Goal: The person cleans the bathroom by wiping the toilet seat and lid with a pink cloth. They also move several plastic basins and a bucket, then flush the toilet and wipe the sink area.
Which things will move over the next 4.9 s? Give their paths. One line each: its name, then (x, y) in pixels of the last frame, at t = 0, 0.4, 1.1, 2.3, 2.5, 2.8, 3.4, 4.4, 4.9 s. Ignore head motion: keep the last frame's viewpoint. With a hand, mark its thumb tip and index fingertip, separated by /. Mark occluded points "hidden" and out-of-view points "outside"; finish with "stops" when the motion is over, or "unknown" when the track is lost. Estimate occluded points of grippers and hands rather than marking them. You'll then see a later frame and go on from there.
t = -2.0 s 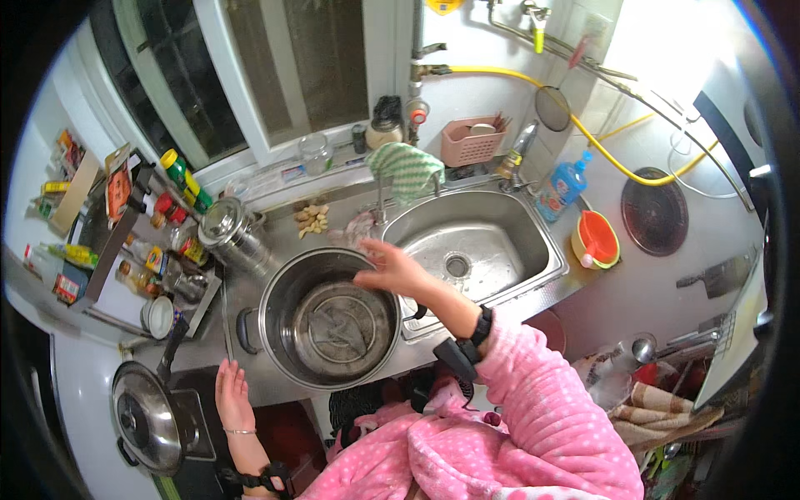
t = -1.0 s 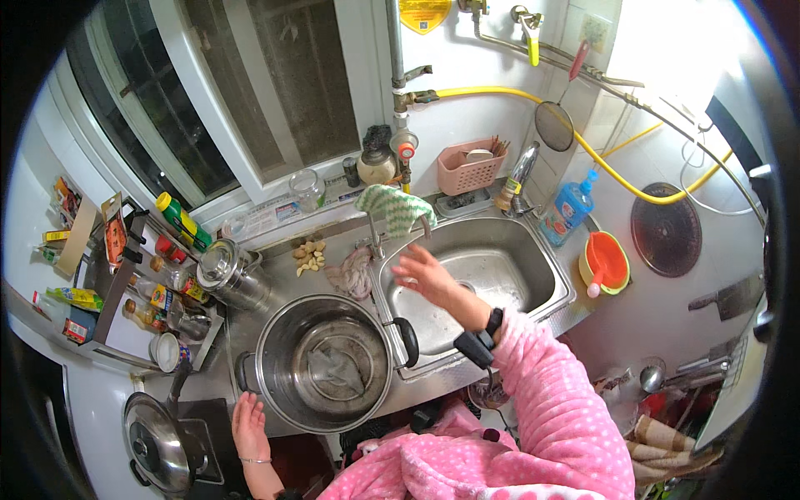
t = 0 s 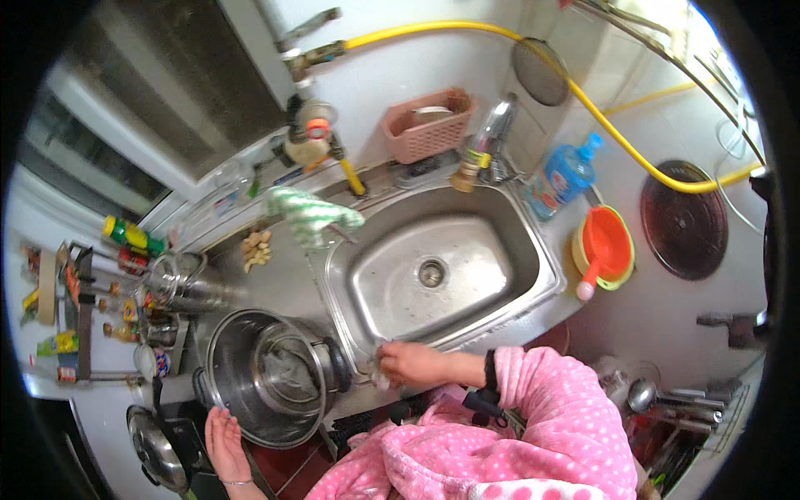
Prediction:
pinkish-grey dishrag: (381, 366) (501, 321) (502, 332) stops
left hand: (213, 420)/(215, 407) (254, 364)/(259, 346) (222, 388)/(232, 370) outside outside outside unknown
right hand: (393, 377)/(384, 367) (503, 330)/(499, 315) (485, 375)/(491, 359) outside outside outside outside unknown

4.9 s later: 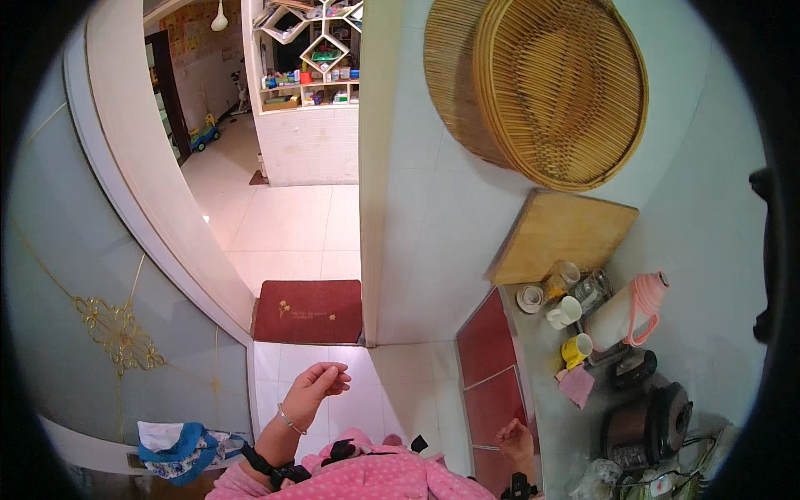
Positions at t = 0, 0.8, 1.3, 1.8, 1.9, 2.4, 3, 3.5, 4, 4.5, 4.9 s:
left hand: (331, 368)/(343, 370) (229, 282)/(233, 287) (302, 259)/(294, 277) (480, 348)/(466, 365) (509, 365)/(497, 381) (599, 432)/(589, 440) outside unknown
right hand: (518, 422)/(517, 422) (433, 369)/(431, 367) (458, 442)/(456, 440) outside outside outside outside unknown

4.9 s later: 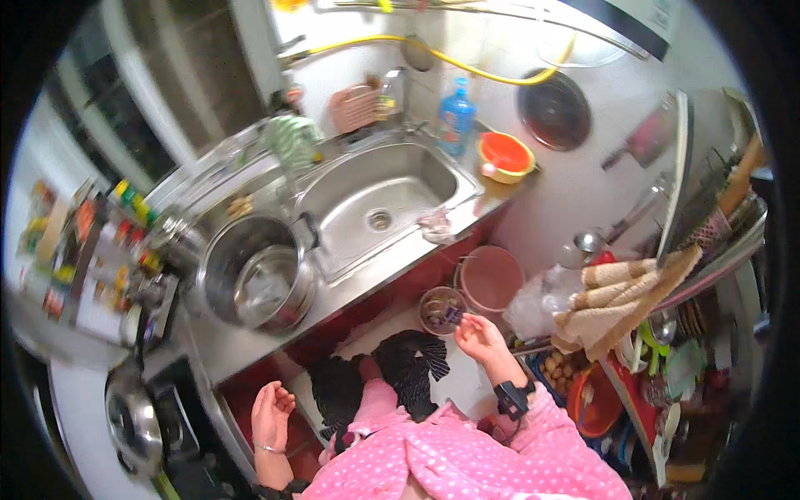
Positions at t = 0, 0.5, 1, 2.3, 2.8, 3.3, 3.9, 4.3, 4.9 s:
orange plastic water ladle: (505, 154) (505, 154) (503, 152) (488, 310) (495, 291) (505, 265) (516, 204) (426, 170) (254, 206)
left hand: (267, 387)/(276, 385) (315, 303)/(323, 308) (375, 281)/(379, 287) (428, 257)/(413, 222) (426, 253)/(416, 222) (430, 255)/(420, 221) (449, 257)/(442, 232) (290, 258)/(287, 243) (233, 342)/(236, 342)
right hand: (472, 316)/(470, 316) (499, 229)/(486, 232) (497, 166)/(490, 172) (467, 305)/(464, 312) (470, 303)/(467, 305) (489, 296)/(489, 296) (524, 270)/(522, 262) (474, 239)/(465, 229) (318, 239)/(314, 227)

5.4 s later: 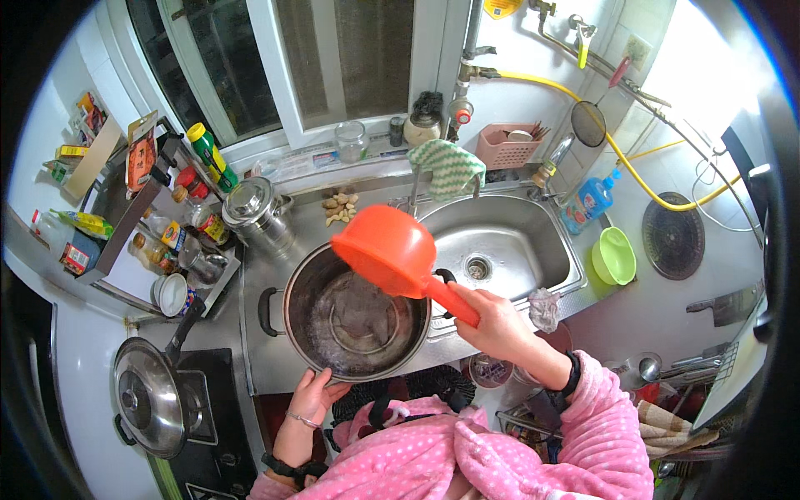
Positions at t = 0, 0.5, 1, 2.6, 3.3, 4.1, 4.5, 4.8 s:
orange plastic water ladle: (386, 251) (517, 206) (618, 252) (619, 256) (619, 256) (619, 256) hidden hidden
left hand: (328, 370)/(331, 364) (309, 368)/(311, 363) (292, 390)/(290, 385) (271, 325)/(248, 306) (378, 361)/(386, 340) outside outside outside
right hand: (463, 323)/(456, 284) (536, 306)/(552, 278) (617, 266)/(612, 270) (537, 330)/(544, 314) (518, 441)/(520, 437) outside outside unknown

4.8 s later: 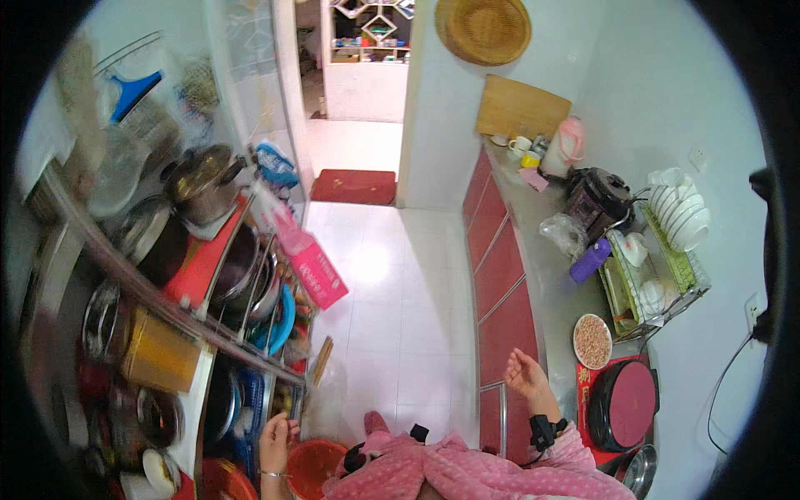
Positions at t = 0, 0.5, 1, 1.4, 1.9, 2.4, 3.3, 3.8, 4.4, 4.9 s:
left hand: (282, 420)/(286, 414) (372, 236)/(377, 236) (373, 143)/(377, 147) (340, 112)/(344, 116) (340, 94)/(343, 98) (352, 91)/(355, 95) (464, 127)/(465, 134) (507, 174)/(506, 182) (528, 192)/(529, 200) (446, 132)/(448, 139)
right hand: (522, 354)/(518, 352) (534, 297)/(534, 296) (467, 182)/(465, 181) (442, 151)/(441, 150) (442, 135)/(441, 134) (441, 133)/(440, 133) (416, 207)/(416, 205) (415, 241)/(416, 242) (440, 317)/(443, 313) (529, 247)/(528, 243)

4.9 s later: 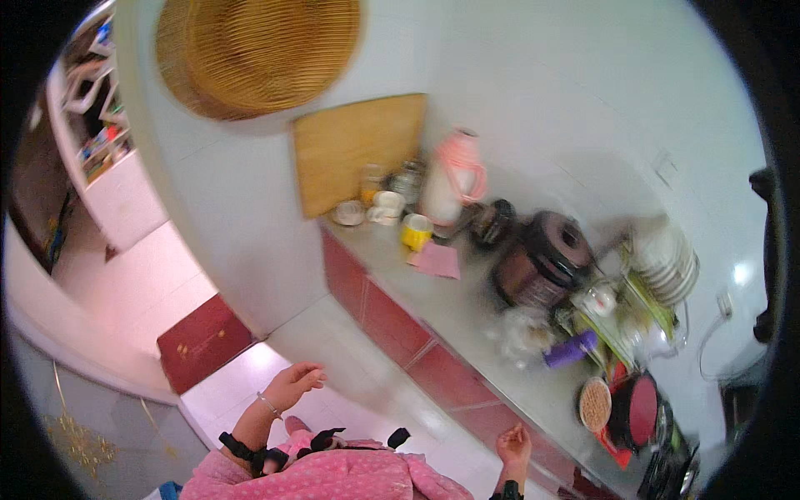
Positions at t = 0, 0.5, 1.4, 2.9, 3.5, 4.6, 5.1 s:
left hand: (315, 373)/(319, 369) (143, 374)/(151, 372) (92, 278)/(96, 282) (276, 94)/(279, 98) (324, 99)/(323, 103) (510, 124)/(517, 127) (554, 126)/(554, 121)
right hand: (521, 428)/(518, 427) (265, 331)/(259, 330) (167, 226)/(166, 227) (298, 150)/(298, 149) (384, 114)/(383, 113) (490, 166)/(487, 163) (508, 218)/(506, 220)

